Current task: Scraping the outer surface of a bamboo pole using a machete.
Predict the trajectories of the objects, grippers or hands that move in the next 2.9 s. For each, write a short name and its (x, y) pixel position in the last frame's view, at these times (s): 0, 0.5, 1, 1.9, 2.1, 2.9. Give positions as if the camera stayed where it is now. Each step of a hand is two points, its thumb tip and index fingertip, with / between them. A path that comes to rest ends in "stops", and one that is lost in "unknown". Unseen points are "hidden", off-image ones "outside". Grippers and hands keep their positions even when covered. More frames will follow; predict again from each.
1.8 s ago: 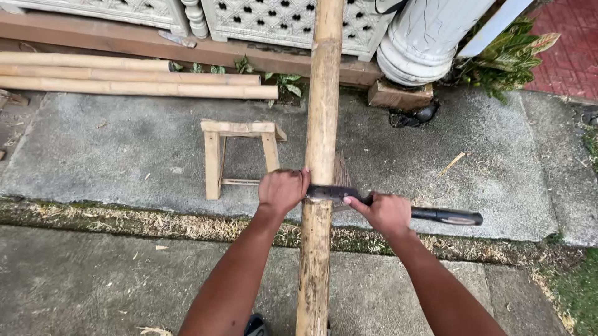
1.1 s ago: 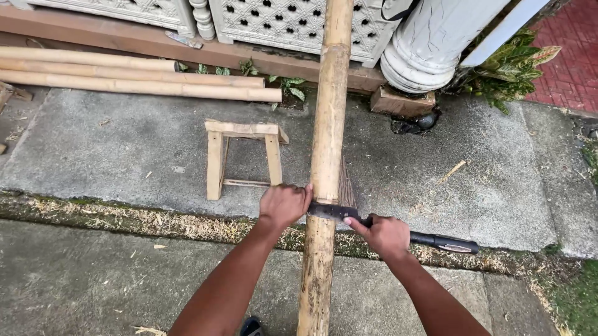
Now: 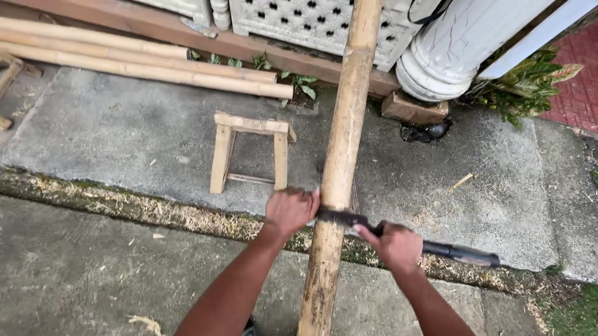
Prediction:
black-handled machete: (372, 227) (370, 257) (363, 300) (371, 233) (374, 212) (365, 260)
left hand: (317, 190)/(301, 208) (309, 223)/(296, 240) (298, 264)/(287, 281) (313, 202)/(299, 223) (316, 182)/(305, 204) (305, 231)/(295, 248)
right hand: (360, 229)/(383, 244) (354, 263)/(380, 274) (345, 300)/(371, 309) (353, 235)/(364, 240) (350, 218)/(367, 223) (339, 263)/(366, 268)

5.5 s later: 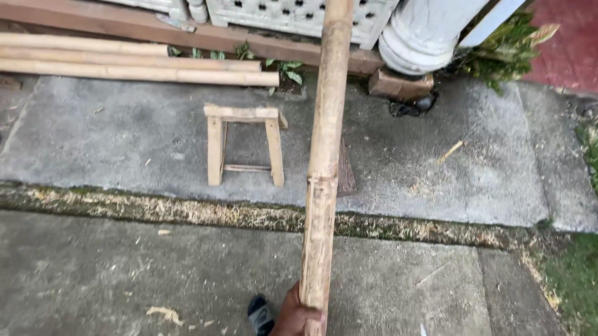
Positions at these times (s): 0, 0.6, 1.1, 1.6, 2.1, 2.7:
long bamboo pole: (322, 179) (323, 182) (329, 179) (329, 179) (329, 179) (339, 168)
black-handled machete: hidden hidden (382, 190) (375, 179) (373, 174) (372, 179)
left hand: (318, 317)/(318, 283) (330, 303)/(304, 276) (322, 182)/(310, 168) (320, 152)/(305, 175) (315, 150)/(301, 177) (349, 262)/(307, 234)

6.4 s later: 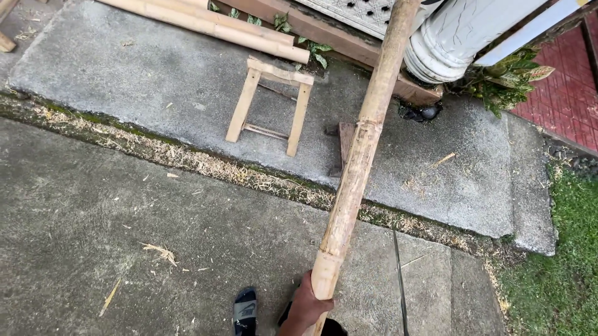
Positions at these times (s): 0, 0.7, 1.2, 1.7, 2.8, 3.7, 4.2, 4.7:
long bamboo pole: (369, 126) (370, 139) (375, 154) (373, 153) (374, 152) (378, 145) stops
black-handled machete: hidden (411, 243) (417, 210) (423, 187) (407, 243) (404, 238) (403, 243) (399, 267)
left hand: (333, 305)/(318, 276) (338, 310)/(319, 287) (328, 310)/(316, 296) (326, 312)/(308, 293) (326, 308)/(313, 299) (334, 310)/(321, 296) stops

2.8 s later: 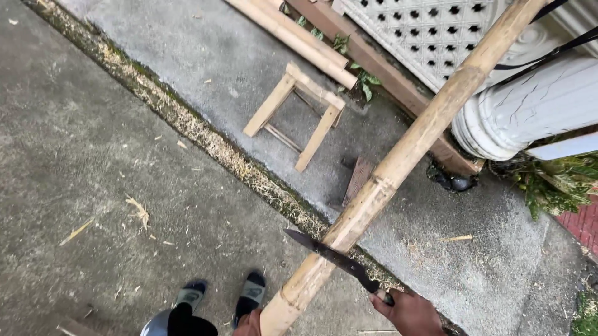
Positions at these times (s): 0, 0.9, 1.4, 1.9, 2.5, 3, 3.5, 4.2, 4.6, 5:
long bamboo pole: (383, 183) (388, 176) (388, 179) (389, 175) (394, 171) (394, 173) (398, 166) (390, 177) (393, 175) (392, 169)
black-handled machete: (376, 288) (376, 281) (373, 287) (358, 311) (356, 301) (368, 287) (360, 299) (362, 315) (362, 310) (372, 290)
left hand: (269, 320)/(261, 305) (273, 325)/(267, 305) (274, 326)/(266, 300) (276, 325)/(268, 302) (276, 322)/(269, 303) (277, 321)/(269, 297) (280, 317)/(270, 293) (282, 319)/(270, 288) (281, 313)/(272, 288) (280, 323)/(269, 298)
right hand: (379, 291)/(398, 300) (375, 292)/(392, 306) (373, 302)/(390, 315) (367, 305)/(381, 319) (358, 309)/(375, 317) (362, 310)/(376, 317) (364, 304)/(378, 305) (377, 307)/(391, 312) (379, 292)/(394, 300) (370, 305)/(385, 311)

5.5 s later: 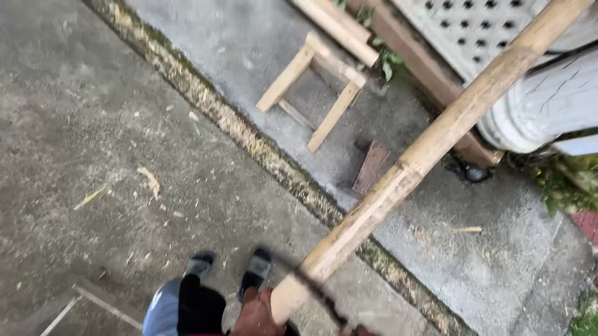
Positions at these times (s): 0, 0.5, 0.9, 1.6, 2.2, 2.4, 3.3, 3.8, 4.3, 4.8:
long bamboo pole: (408, 171) (409, 163) (411, 157) (407, 171) (412, 169) (411, 177) (407, 179) (409, 185) (409, 179) (411, 176)
black-handled machete: (343, 323) (375, 291) (381, 276) (419, 241) (453, 220) (462, 221) (448, 211) (450, 211) (454, 208) (456, 210)
right hand: (362, 299)/(377, 310) (359, 313)/(370, 321) (375, 290)/(386, 303) (409, 262)/(428, 279) (442, 241)/(461, 262) (454, 233)/(477, 258) (440, 223)/(463, 246) (443, 226)/(470, 241) (447, 223)/(473, 244) (450, 223)/(477, 243)

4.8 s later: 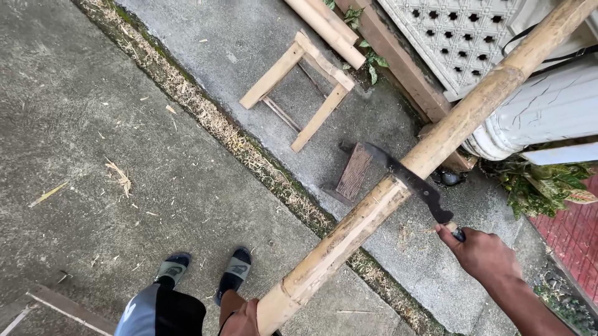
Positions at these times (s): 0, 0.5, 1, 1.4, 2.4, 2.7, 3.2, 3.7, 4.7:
black-handled machete: (446, 220) (443, 221) (436, 225) (445, 219) (439, 229) (442, 231) (451, 231) (447, 227) (414, 254)
right hand: (439, 234)/(463, 254) (437, 237)/(461, 257) (434, 239)/(460, 255) (438, 234)/(465, 251) (429, 250)/(452, 266) (429, 252)/(451, 271) (446, 243)/(467, 262) (441, 243)/(464, 265) (416, 264)/(437, 280)

